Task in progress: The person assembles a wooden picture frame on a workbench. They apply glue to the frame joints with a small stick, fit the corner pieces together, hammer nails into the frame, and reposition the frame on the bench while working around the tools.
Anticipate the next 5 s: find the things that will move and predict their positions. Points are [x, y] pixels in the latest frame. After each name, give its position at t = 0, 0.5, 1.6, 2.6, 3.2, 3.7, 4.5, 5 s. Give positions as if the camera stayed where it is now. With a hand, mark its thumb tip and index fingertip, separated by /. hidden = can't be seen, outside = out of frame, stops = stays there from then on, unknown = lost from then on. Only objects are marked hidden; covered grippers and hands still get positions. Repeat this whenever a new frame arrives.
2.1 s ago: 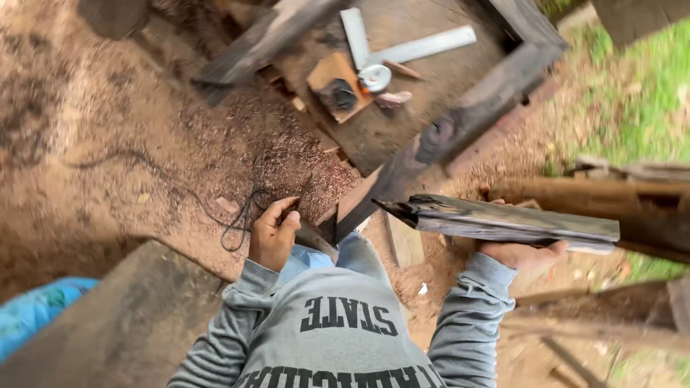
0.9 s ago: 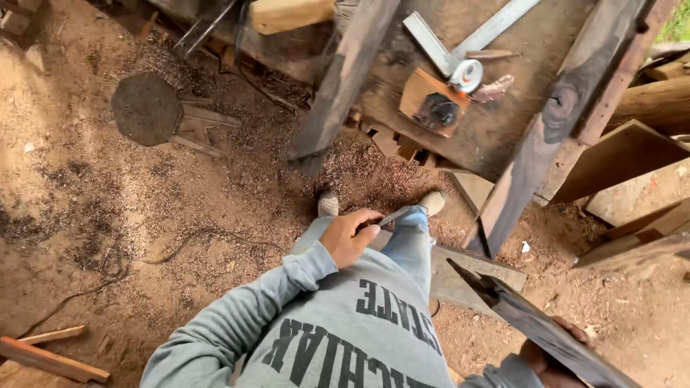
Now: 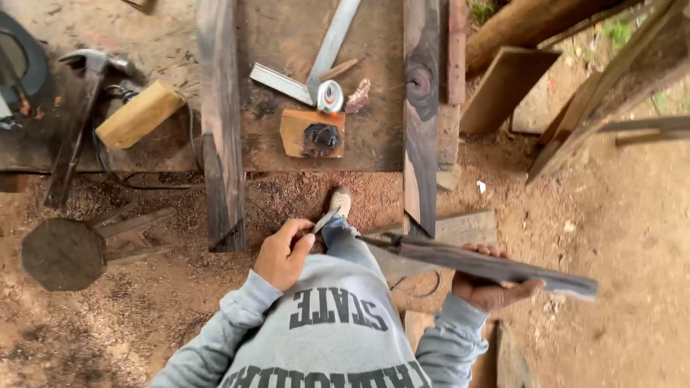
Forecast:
dark mitered wooden frame piece: [485, 266] [494, 285] [398, 176] [419, 237] [428, 262] [428, 268] [430, 285] [397, 281]
long thin metal blade for spreading glue: [313, 231] [319, 167] [334, 176] [225, 235] [222, 233] [220, 230] [220, 227] [240, 247]
left hand: [309, 236]/[308, 224] [316, 185]/[326, 165] [334, 189]/[336, 169] [231, 241]/[231, 219] [230, 246]/[230, 221] [221, 244]/[228, 217] [223, 234]/[225, 212] [243, 252]/[251, 233]
right hand: [542, 287]/[505, 256] [516, 308]/[495, 270] [371, 198]/[374, 174] [389, 260]/[393, 226] [407, 282]/[408, 248] [410, 284]/[413, 252] [422, 297]/[421, 263] [443, 298]/[418, 267]

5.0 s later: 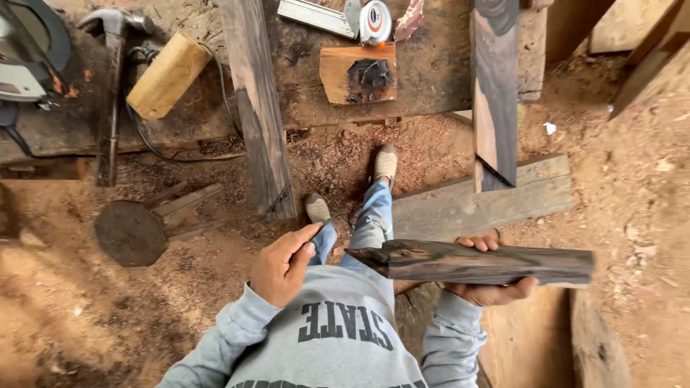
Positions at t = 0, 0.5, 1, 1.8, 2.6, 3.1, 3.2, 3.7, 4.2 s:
dark mitered wooden frame piece: [477, 264] [442, 243] [442, 241] [430, 261] [470, 272] [544, 297] [577, 319] [573, 288] [605, 299]
long thin metal blade for spreading glue: [307, 239] [292, 247] [286, 238] [309, 246] [315, 239] [418, 265] [430, 262] [524, 278] [525, 263]
left hand: [311, 245]/[316, 223] [299, 243]/[305, 232] [289, 240]/[294, 229] [309, 251]/[317, 236] [319, 245]/[323, 227] [421, 278]/[436, 258] [429, 270]/[445, 250] [519, 297]/[540, 274] [538, 277]/[546, 247]
right hand: [536, 284]/[502, 248] [493, 250]/[469, 236] [475, 251]/[457, 228] [475, 268]/[451, 253] [516, 286]/[489, 270] [599, 346]/[580, 293] [627, 367]/[607, 309] [626, 338]/[614, 291] [631, 340]/[640, 296]

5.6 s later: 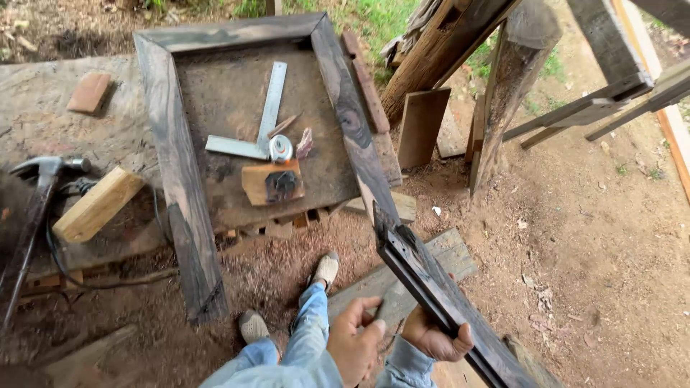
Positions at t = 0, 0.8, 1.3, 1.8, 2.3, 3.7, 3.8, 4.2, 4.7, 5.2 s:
dark mitered wooden frame piece: [453, 309] [443, 300] [449, 307] [361, 252] [332, 218] [334, 209] [334, 208] [339, 207] [337, 209] [323, 207]
long thin metal blade for spreading glue: [374, 315] [374, 309] [265, 238] [243, 237] [257, 244] [288, 222] [288, 222] [285, 232] [283, 223] [251, 229]
left hand: [383, 324]/[385, 305] [375, 321]/[375, 297] [266, 250]/[273, 231] [246, 238]/[248, 218] [256, 244]/[256, 232] [296, 215]/[301, 193] [297, 217]/[301, 193] [303, 229]/[307, 202] [296, 230]/[299, 197] [263, 228]/[265, 207]
right hand: [470, 329]/[466, 291] [461, 320]/[456, 289] [464, 326]/[472, 294] [350, 273]/[347, 235] [316, 244]/[308, 214] [311, 237]/[331, 219] [311, 237]/[331, 218] [315, 234]/[335, 218] [314, 237]/[334, 216] [311, 235]/[313, 218]

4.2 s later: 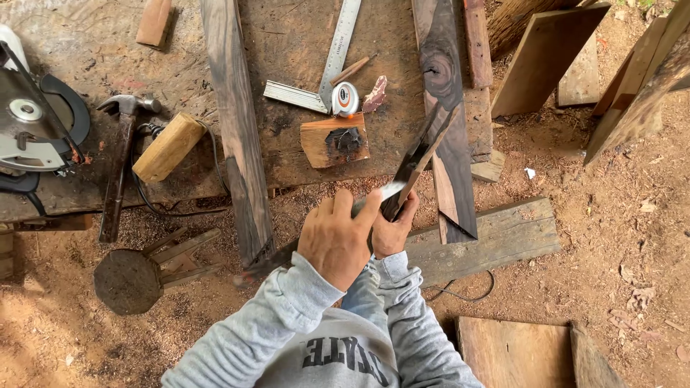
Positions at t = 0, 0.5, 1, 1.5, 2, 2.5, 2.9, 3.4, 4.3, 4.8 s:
dark mitered wooden frame piece: [408, 175] [404, 177] [389, 170] [386, 172] [401, 169] [404, 173] [409, 177] [412, 182] [443, 201] [391, 192]
long thin metal blade for spreading glue: [343, 221] [341, 210] [302, 181] [312, 186] [353, 198] [351, 222] [355, 230] [345, 239] [378, 224] [305, 191]
left hand: [364, 220]/[376, 190] [355, 221]/[368, 182] [315, 182]/[321, 157] [328, 192]/[331, 167] [363, 207]/[368, 176] [362, 231]/[367, 197] [367, 228]/[373, 198] [350, 249]/[355, 217] [393, 231]/[402, 204] [316, 189]/[324, 166]
right hand: [372, 201]/[399, 186] [370, 204]/[399, 185] [367, 203]/[373, 179] [365, 199]/[369, 186] [367, 202]/[392, 181] [368, 201]/[396, 185] [372, 205]/[401, 185] [380, 212]/[403, 189] [419, 236]/[403, 212] [395, 204]/[384, 175]

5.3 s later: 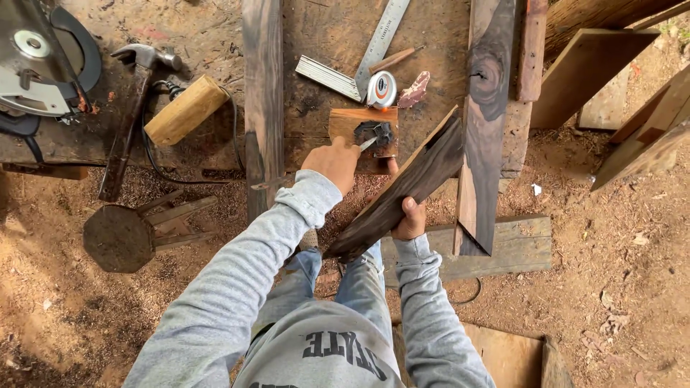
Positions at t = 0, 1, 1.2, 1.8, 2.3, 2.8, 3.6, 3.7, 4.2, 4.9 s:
dark mitered wooden frame piece: [404, 191] [439, 201] [438, 199] [473, 229] [524, 285] [479, 265] [385, 259] [384, 258] [386, 258] [393, 254]
long thin metal blade for spreading glue: [329, 165] [371, 217] [371, 202] [308, 122] [313, 85] stops
left hand: [348, 162]/[352, 152] [391, 217]/[412, 193] [385, 211]/[405, 182] [323, 130]/[330, 121] [388, 224]/[393, 198] [405, 309]/[414, 234] [369, 274]/[376, 237] [372, 272]/[376, 237] [369, 268]/[380, 236] [373, 268]/[387, 229]
right hand: [410, 201]/[402, 170] [428, 221]/[403, 201] [433, 219]/[416, 192] [473, 247]/[442, 219] [531, 309]/[514, 275] [479, 305]/[455, 250] [421, 260]/[415, 250] [420, 259]/[413, 250] [416, 265]/[413, 271] [425, 260]/[420, 250]

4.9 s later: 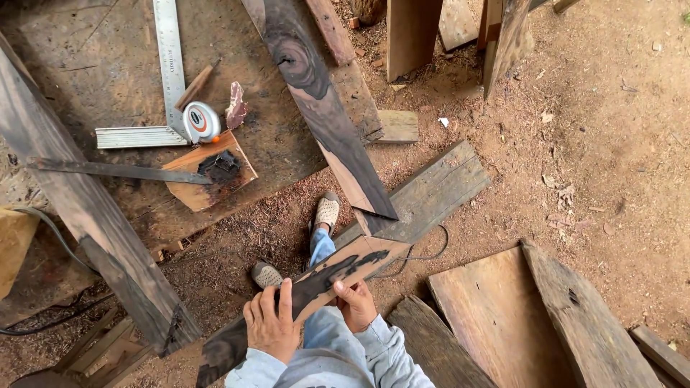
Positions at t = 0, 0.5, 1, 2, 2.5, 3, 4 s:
dark mitered wooden frame piece: [307, 296] [302, 298] [303, 301] [292, 307] [302, 297] [293, 292] [298, 319]
left hand: [298, 319]/[285, 279] [299, 319]/[282, 281] [299, 306]/[282, 278] [285, 314]/[276, 289] [220, 319]/[197, 305] [166, 277]/[177, 280] [156, 268]/[168, 273]
right hand: [339, 285]/[335, 275] [337, 284]/[332, 275] [334, 279]/[331, 275] [332, 284]/[323, 274] [337, 275]/[327, 266] [340, 260]/[333, 253] [360, 281]/[336, 271]

